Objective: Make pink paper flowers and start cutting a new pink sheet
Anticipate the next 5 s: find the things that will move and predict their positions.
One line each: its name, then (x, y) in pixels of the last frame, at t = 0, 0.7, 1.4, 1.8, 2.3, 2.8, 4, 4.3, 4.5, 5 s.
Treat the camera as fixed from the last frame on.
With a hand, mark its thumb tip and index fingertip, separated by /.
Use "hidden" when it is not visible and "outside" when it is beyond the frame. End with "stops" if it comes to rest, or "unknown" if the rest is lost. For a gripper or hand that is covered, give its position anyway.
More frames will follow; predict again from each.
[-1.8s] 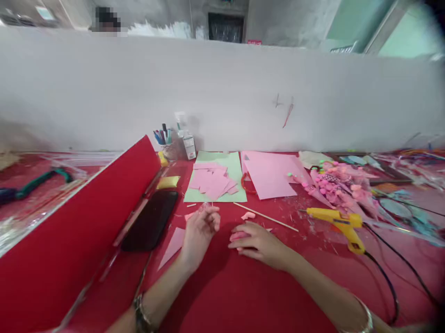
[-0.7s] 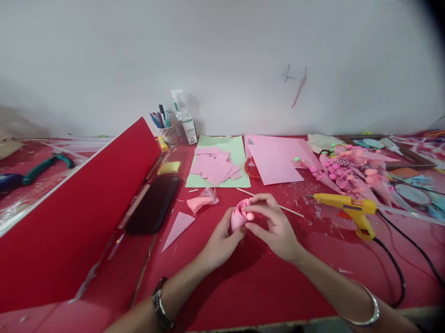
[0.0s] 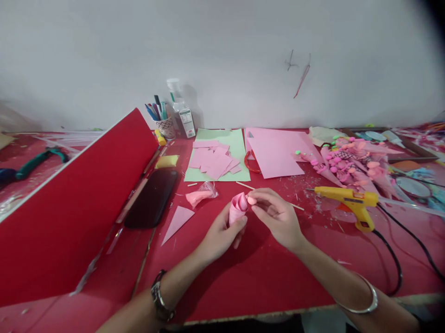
pink paper cone flower: (238, 209) (238, 211) (238, 213) (240, 215) (241, 218) (241, 217) (239, 215) (239, 216) (238, 216) (226, 210)
peach clay ball: (252, 200) (251, 212) (247, 216) (260, 201) (256, 205) (253, 202) (247, 201) (249, 200) (246, 200) (222, 187)
left hand: (248, 216)/(249, 206) (248, 218)/(248, 201) (250, 222)/(249, 207) (249, 223)/(248, 213) (248, 227)/(250, 215) (250, 225)/(250, 212) (249, 224)/(252, 208) (249, 224)/(250, 209) (249, 225)/(247, 208) (238, 218)/(239, 215)
right hand: (256, 206)/(250, 198) (256, 218)/(249, 211) (250, 222)/(243, 213) (261, 208)/(256, 196) (258, 211)/(252, 200) (263, 209)/(258, 188) (260, 218)/(247, 198) (259, 222)/(253, 192) (261, 210)/(256, 184) (256, 198)/(252, 193)

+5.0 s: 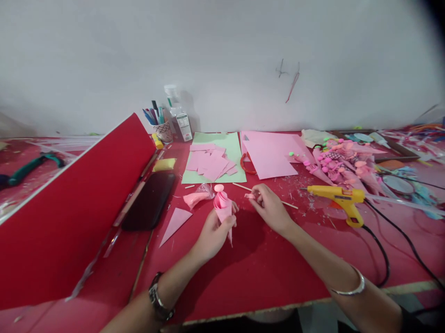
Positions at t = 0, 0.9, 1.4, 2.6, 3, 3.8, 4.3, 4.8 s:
pink paper cone flower: (223, 210) (225, 204) (220, 203) (230, 211) (231, 210) (239, 213) stops
peach clay ball: (219, 188) (227, 186) (217, 180) (233, 190) (236, 191) stops
small lump of peach clay: (250, 196) (237, 211) (235, 210) hidden hidden hidden hidden hidden
left hand: (234, 217)/(235, 214) (238, 209)/(235, 209) (230, 204)/(236, 202) (240, 220)/(244, 219) (240, 221)/(245, 226) (242, 225)/(250, 219) (247, 227)/(250, 220) (245, 225)/(249, 222)
right hand: (252, 198)/(248, 194) (242, 214)/(239, 213) (244, 213)/(241, 211) (255, 196)/(256, 196) (256, 203)/(251, 196) (255, 217)/(250, 214) (255, 218)/(246, 216) (254, 221)/(246, 212)

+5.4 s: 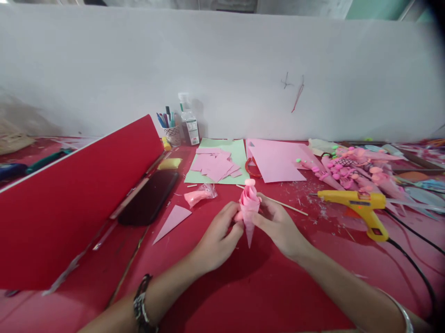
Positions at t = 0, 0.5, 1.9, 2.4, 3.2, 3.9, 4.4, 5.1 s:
pink paper cone flower: (249, 207) (253, 204) (262, 225) (257, 226) (248, 218) (251, 223) (241, 216) (239, 218)
peach clay ball: (250, 182) (249, 177) (258, 199) (249, 204) (247, 194) (256, 200) (240, 195) (236, 199)
small lump of peach clay: (238, 216) (227, 201) hidden hidden (233, 223) (235, 225) (228, 217) hidden
left hand: (242, 220)/(250, 221) (232, 201)/(236, 202) (239, 211)/(250, 201) (260, 237)/(250, 235) (255, 225)/(248, 216) (260, 236)/(256, 222) (253, 225)/(242, 216) (256, 228)/(241, 227)
right hand: (247, 214)/(242, 206) (252, 204)/(246, 205) (269, 192)/(266, 198) (257, 197)/(254, 194) (264, 192)/(264, 190) (265, 190)/(261, 185) (268, 188)/(265, 193) (262, 195)/(257, 188)

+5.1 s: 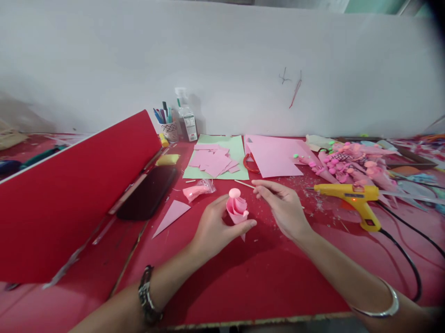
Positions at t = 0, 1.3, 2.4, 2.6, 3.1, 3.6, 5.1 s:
pink paper cone flower: (237, 211) (241, 210) (239, 202) (230, 195) (228, 192) (230, 193) (240, 202)
peach clay ball: (234, 192) (245, 190) (247, 179) (232, 168) (234, 167) (235, 169) (253, 178)
left hand: (254, 220)/(239, 220) (253, 220)/(248, 216) (241, 219)/(244, 222) (237, 212)/(243, 210) (238, 204)/(244, 204) (243, 203)/(246, 211) (255, 224)/(262, 222)
right hand: (260, 188)/(254, 182) (251, 203)/(250, 200) (264, 192)/(255, 188) (249, 200)/(245, 196) (244, 210)/(235, 199) (247, 209)/(240, 207) (260, 190)/(256, 185)

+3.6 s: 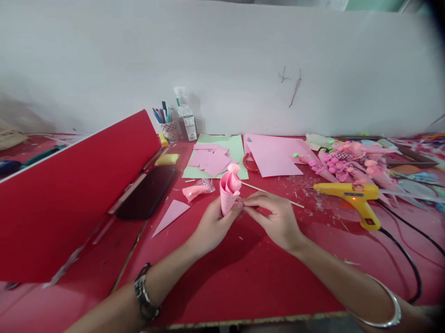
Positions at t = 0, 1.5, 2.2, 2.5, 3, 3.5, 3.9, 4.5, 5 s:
pink paper cone flower: (229, 192) (239, 202) (240, 203) (235, 207) (234, 206) (238, 209) (239, 213) stops
peach clay ball: (234, 168) (252, 178) (247, 180) (239, 185) (236, 184) (241, 187) (241, 191) stops
left hand: (242, 202)/(245, 211) (253, 223)/(261, 222) (255, 224)/(249, 239) (254, 227)/(258, 215) (249, 215)/(235, 227) (250, 219)/(239, 229) (253, 224)/(243, 229) (253, 225)/(239, 231) (254, 227)/(241, 234)
right hand: (246, 209)/(239, 207) (259, 189)/(254, 185) (253, 200)/(248, 197) (248, 206)/(244, 206) (261, 190)/(252, 180) (253, 201)/(250, 200) (249, 205)/(249, 199) (249, 205)/(245, 204) (251, 205)/(247, 207)

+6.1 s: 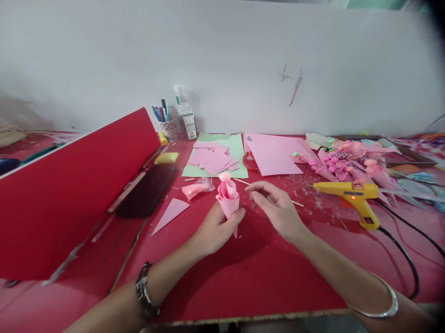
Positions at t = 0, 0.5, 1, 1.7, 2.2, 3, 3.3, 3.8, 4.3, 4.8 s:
peach clay ball: (225, 177) (222, 174) (226, 175) (223, 174) (229, 177) (231, 178) stops
left hand: (243, 209)/(239, 219) (242, 207)/(247, 210) (243, 209)/(248, 212) (241, 205)/(244, 212) (243, 208)/(236, 220) (243, 210)/(242, 219) (243, 210)/(241, 218) (243, 211)/(242, 218) (244, 210)/(243, 220) (245, 214)/(240, 223)
right hand: (252, 194)/(246, 192) (239, 215)/(230, 206) (242, 209)/(237, 209) (248, 198)/(243, 194) (245, 201)/(243, 195) (247, 199)/(242, 191) (250, 195)/(243, 190) (249, 199)/(252, 193) (251, 194)/(250, 196) (251, 194)/(246, 190)

